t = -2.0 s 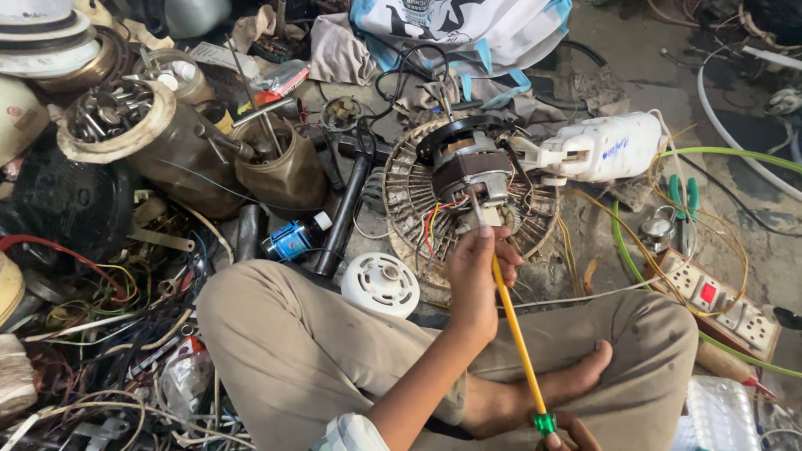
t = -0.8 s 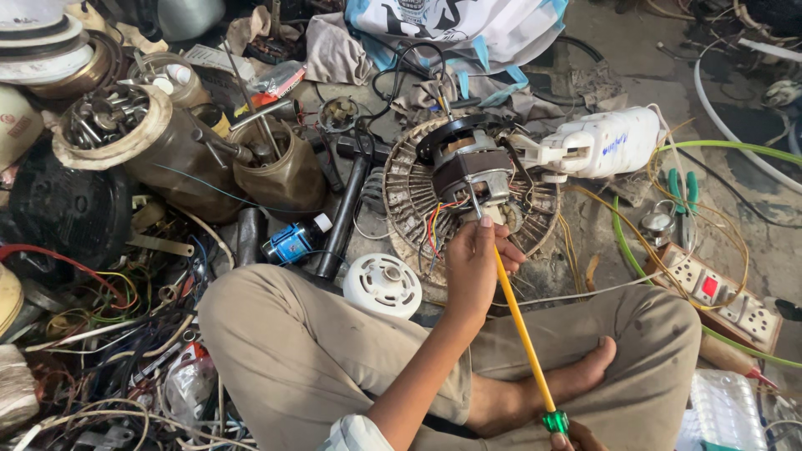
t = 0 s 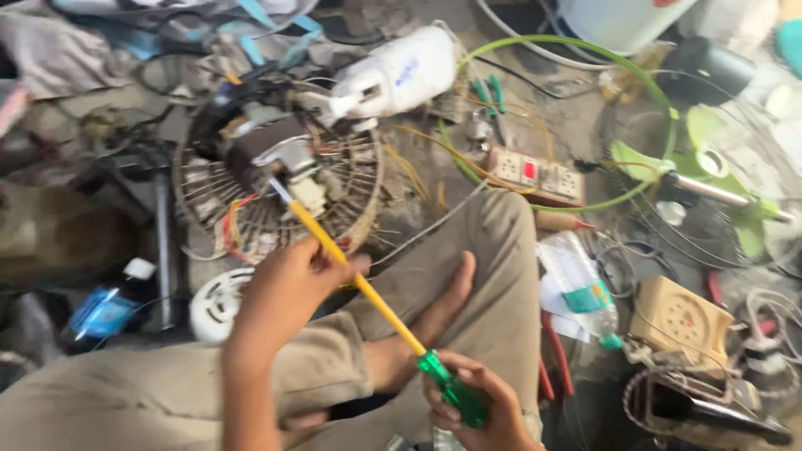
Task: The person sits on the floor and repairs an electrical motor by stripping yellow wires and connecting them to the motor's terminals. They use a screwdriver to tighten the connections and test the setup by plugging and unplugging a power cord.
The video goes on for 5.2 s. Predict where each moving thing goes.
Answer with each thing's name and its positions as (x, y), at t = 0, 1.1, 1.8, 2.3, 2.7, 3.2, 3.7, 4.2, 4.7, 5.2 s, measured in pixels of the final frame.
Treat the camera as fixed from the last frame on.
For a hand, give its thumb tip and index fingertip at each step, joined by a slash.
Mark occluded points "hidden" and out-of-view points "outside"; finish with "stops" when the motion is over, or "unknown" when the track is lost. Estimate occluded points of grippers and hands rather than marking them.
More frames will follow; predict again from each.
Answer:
long yellow screwdriver with green handle: (373, 298) (350, 296) (373, 287) (388, 285) (388, 285) (386, 286) (400, 282) (388, 283) (383, 290) (386, 282)
left hand: (357, 269)/(331, 277) (251, 127)/(226, 107) (260, 124)/(225, 99) (260, 126)/(232, 103) (260, 124)/(229, 103) (265, 125)/(233, 108) (257, 134)/(234, 120) (323, 294)/(329, 293) (379, 296)/(371, 294) (377, 296)/(383, 280)
right hand: (471, 375)/(430, 365) (422, 373)/(396, 349) (435, 359)/(419, 339) (433, 359)/(432, 337) (442, 360)/(431, 346) (435, 342)/(447, 324) (463, 346)/(454, 335) (445, 362)/(446, 356) (454, 359)/(438, 344) (446, 354)/(447, 332)

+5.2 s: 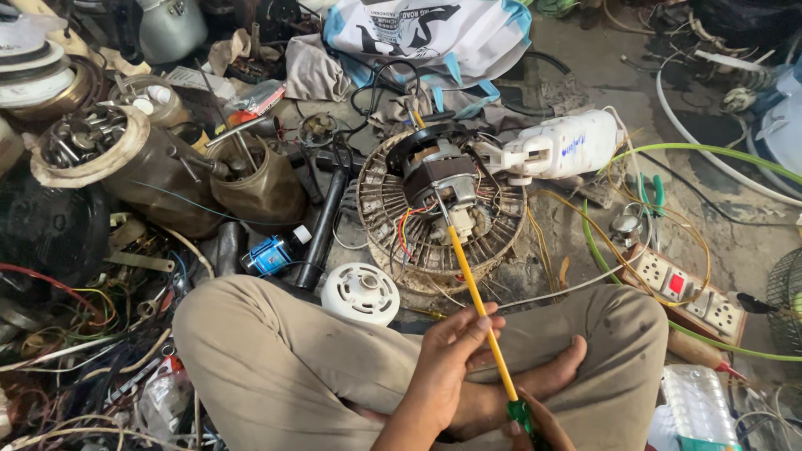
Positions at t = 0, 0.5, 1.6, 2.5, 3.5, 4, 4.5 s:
left hand: (485, 327)/(493, 316) (484, 320)/(487, 307) (480, 315)/(485, 305) (466, 312)/(477, 302) (473, 309)/(466, 298) (469, 299)/(465, 298) (470, 299)/(466, 298)
right hand: (517, 422)/(525, 400) (526, 434)/(488, 405) (509, 431)/(507, 413) (498, 433)/(498, 408) (522, 434)/(487, 419) stops

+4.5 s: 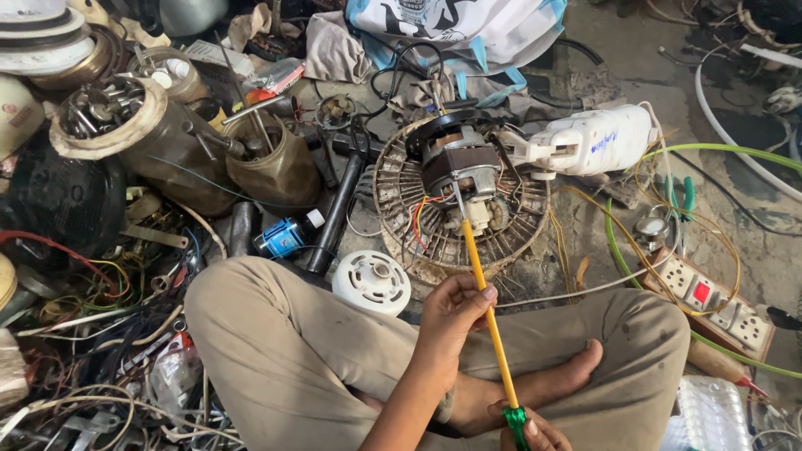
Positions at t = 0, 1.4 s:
right hand: (530, 429)/(499, 411) (501, 425)/(512, 408)

